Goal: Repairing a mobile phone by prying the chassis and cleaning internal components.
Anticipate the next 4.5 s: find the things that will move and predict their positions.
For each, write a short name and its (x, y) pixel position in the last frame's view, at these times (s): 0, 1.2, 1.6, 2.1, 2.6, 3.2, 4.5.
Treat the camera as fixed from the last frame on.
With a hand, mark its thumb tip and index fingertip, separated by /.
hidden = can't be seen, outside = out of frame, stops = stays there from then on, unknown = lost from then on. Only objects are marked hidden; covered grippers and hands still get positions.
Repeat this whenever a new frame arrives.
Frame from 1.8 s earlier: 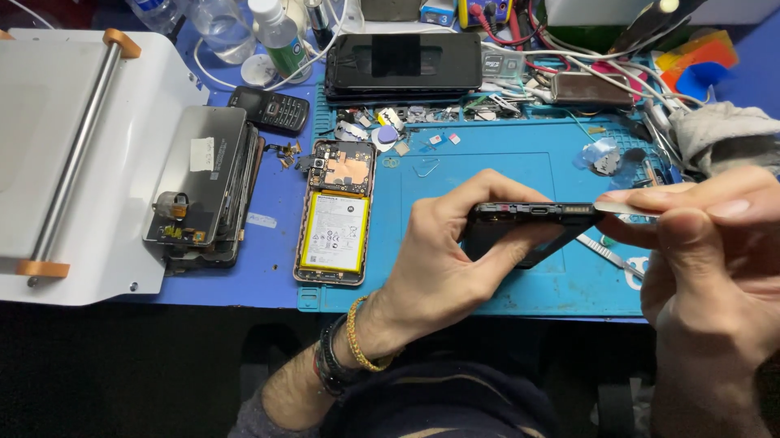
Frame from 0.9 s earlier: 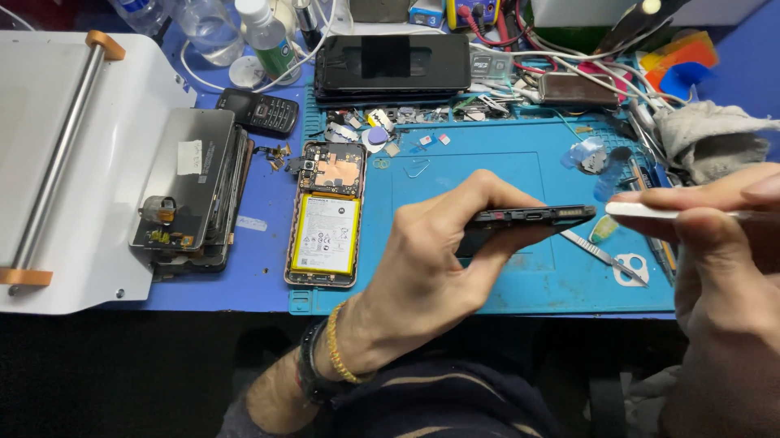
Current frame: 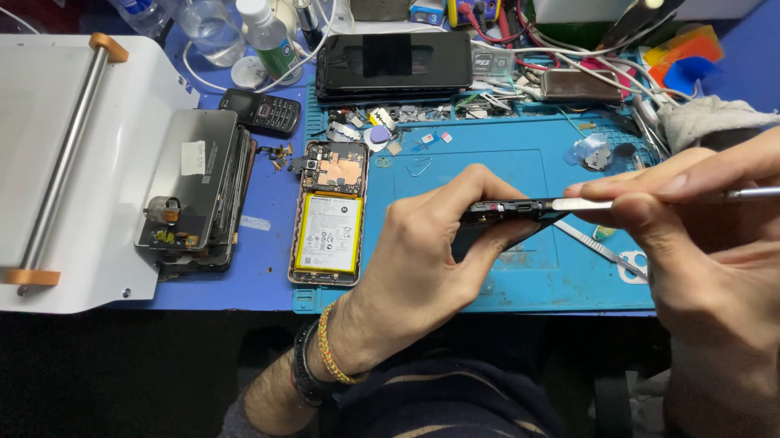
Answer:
black phone chassis frame: (514, 217) (516, 215) (518, 217) (523, 222) (536, 240) (552, 242) (556, 234)
metal pry tool with flat blade: (713, 197) (714, 196) (707, 209) (681, 233) (695, 230) (694, 213) (699, 202)
left hand: (527, 227)/(515, 203) (532, 226)/(512, 203) (535, 230)/(516, 206) (548, 236)/(532, 218) (560, 252)/(554, 225) (558, 261)/(548, 229) (564, 253)/(542, 221)
right hand: (624, 185)/(666, 182) (633, 180)/(653, 181) (632, 199)/(662, 211) (591, 207)/(598, 212) (641, 224)/(677, 215) (621, 207)/(661, 214) (625, 201)/(650, 220)

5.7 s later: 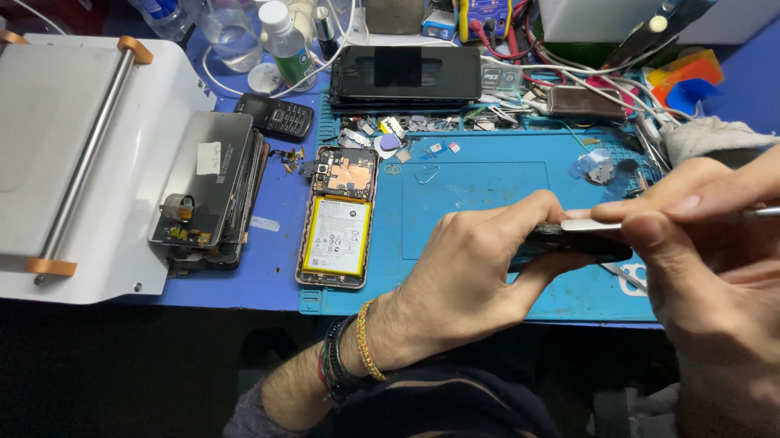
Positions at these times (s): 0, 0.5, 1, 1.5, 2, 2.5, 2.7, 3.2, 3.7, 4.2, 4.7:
black phone chassis frame: (570, 245) (568, 244) (565, 242) (566, 245) (571, 244) (581, 243) (580, 243) (491, 261) (504, 252) (500, 252) (493, 254)
metal pry tool with flat blade: (713, 217) (710, 216) (701, 219) (711, 227) (718, 234) (723, 240) (730, 244) (686, 285) (693, 290) (686, 288) (667, 291)
left hand: (578, 266)/(558, 231) (573, 263)/(554, 234) (572, 261)/(551, 235) (571, 262)/(553, 233) (579, 262)/(558, 234) (598, 284)/(572, 191) (554, 251)/(566, 220) (505, 278)/(552, 236) (545, 260)/(543, 246) (546, 260)/(539, 250) (542, 264)/(532, 255)
right hand: (631, 210)/(670, 222) (635, 211)/(680, 204) (628, 213)/(668, 223) (636, 220)/(669, 219) (650, 225)/(685, 233) (689, 233)/(708, 234) (721, 233)/(725, 249) (626, 267)/(652, 268) (626, 268)/(659, 269) (622, 265)/(658, 266) (603, 270)/(635, 278)

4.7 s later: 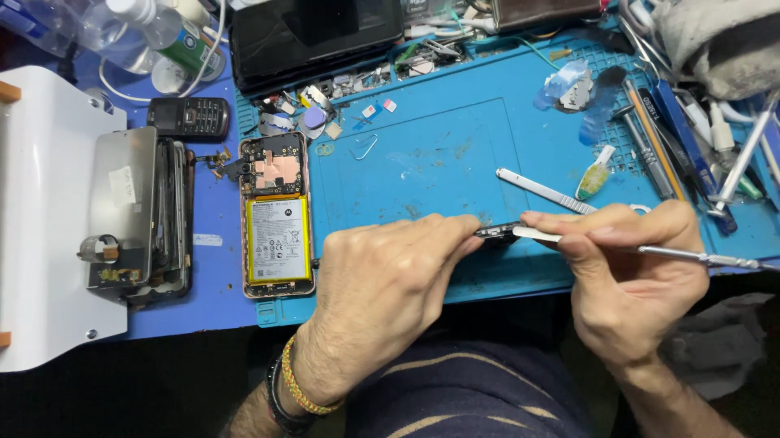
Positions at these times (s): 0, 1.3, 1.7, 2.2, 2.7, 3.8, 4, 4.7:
black phone chassis frame: (419, 246) (412, 260) stops
metal pry tool with flat blade: (648, 249) (652, 248) (651, 241) (646, 249) (651, 263) (636, 277) (632, 276) (608, 285)
left hand: (479, 248)/(469, 237) (471, 264)/(463, 255) (468, 252)/(461, 239) (475, 253)/(467, 244) (474, 257)/(466, 248) (472, 259)/(464, 246) stops
right hand: (568, 232)/(608, 237) (582, 231)/(618, 234) (572, 225)/(606, 230) (568, 230)/(611, 227) (574, 233)/(620, 236) (550, 237)/(599, 245) (553, 236)/(595, 241) (527, 247)/(574, 253)

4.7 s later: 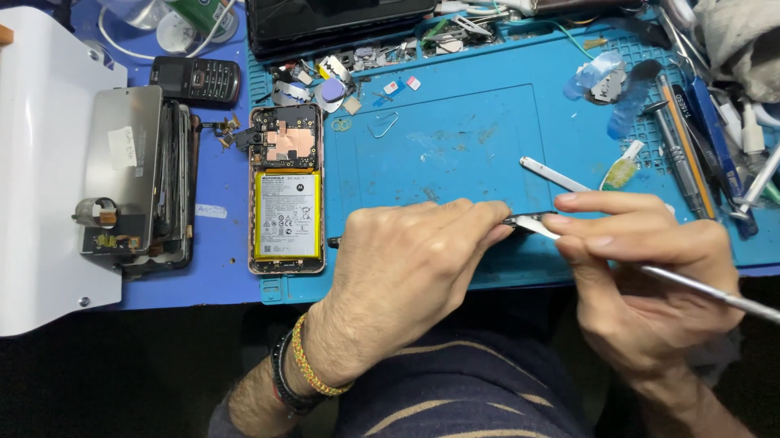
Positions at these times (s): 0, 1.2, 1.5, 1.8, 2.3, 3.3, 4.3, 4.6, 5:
black phone chassis frame: (441, 231) (437, 251) (414, 262) (441, 244) (393, 298) (419, 236) (427, 244) (430, 244) (423, 248)
metal pry tool with flat blade: (652, 270) (717, 202) (643, 215) (593, 226) (586, 237) (617, 126) stops
small white and green brush head: (622, 168) (622, 168) (622, 168) (622, 168) (622, 168) (622, 168) (630, 146) (567, 223) (568, 227)
left hand: (507, 238)/(497, 218) (502, 270)/(505, 167) (425, 271)/(401, 245) (404, 256)/(400, 233) (325, 302)/(305, 287) (382, 229)/(324, 179) (410, 245)/(388, 226) stops
right hand: (562, 228)/(615, 235) (651, 222)/(682, 180) (641, 232)/(642, 200) (617, 217)/(629, 201) (623, 258)/(605, 230) (537, 246)/(544, 177) (664, 163)/(625, 115) (593, 253)/(569, 213) (591, 238)/(572, 215)

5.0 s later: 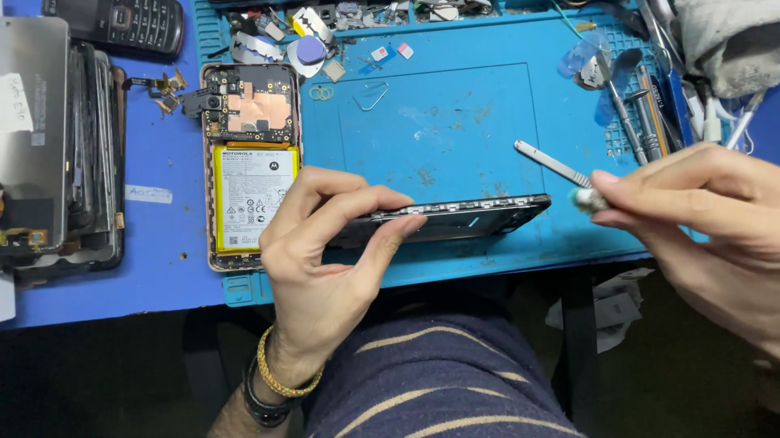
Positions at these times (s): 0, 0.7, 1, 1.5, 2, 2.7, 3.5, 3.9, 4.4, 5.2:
black phone chassis frame: (436, 221) (436, 224) (432, 224) (433, 227) (444, 228) (405, 236) (412, 185) (427, 200) (435, 210) (424, 211)
small white and green brush head: (589, 200) (427, 217) (425, 221) (527, 211) (602, 211) (460, 231) (517, 137) (488, 172) (507, 192) (472, 197)
left hand: (413, 219)/(395, 200) (412, 219)/(400, 201) (413, 223)/(399, 201) (414, 225)/(396, 205) (418, 224)/(401, 204) (412, 241)/(392, 211) (337, 184)/(323, 113) (329, 193)/(350, 150) (338, 202)/(353, 169) (338, 214)/(348, 179)
right hand: (599, 212)/(593, 188) (485, 218)/(441, 199) (481, 214)/(450, 202) (562, 226)/(541, 206) (572, 229)/(560, 210) (495, 230)/(466, 210) (537, 148)/(528, 121) (512, 180)/(499, 151) (530, 193)/(501, 157) (492, 189)/(473, 163)

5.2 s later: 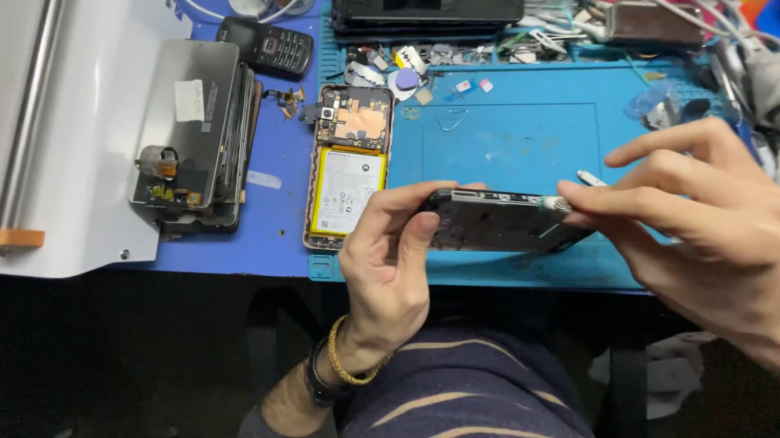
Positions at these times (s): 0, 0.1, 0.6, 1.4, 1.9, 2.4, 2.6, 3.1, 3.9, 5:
black phone chassis frame: (506, 220) (509, 218) (475, 231) (496, 224) (524, 203) (606, 209) (604, 206) (593, 196) (579, 205) (592, 221)
small white and green brush head: (556, 206) (503, 200) (433, 206) (491, 207) (591, 202) (668, 199) (665, 194) (668, 174) (649, 177) (690, 206)
left hand: (433, 214)/(443, 188) (441, 209)/(451, 183) (429, 213)/(437, 194) (435, 219)/(440, 196) (482, 206)/(501, 182) (657, 201)/(682, 139) (658, 200)/(658, 173) (651, 191)/(638, 174) (638, 196)/(632, 177) (646, 216)/(642, 203)
right hand: (568, 210)/(555, 183) (560, 206)/(533, 178) (475, 216)/(464, 182) (508, 215)/(495, 193) (595, 213)/(600, 183) (658, 208)/(684, 188) (666, 204)/(696, 192) (676, 187)/(697, 185) (673, 175)/(717, 167) (692, 179)/(734, 180)

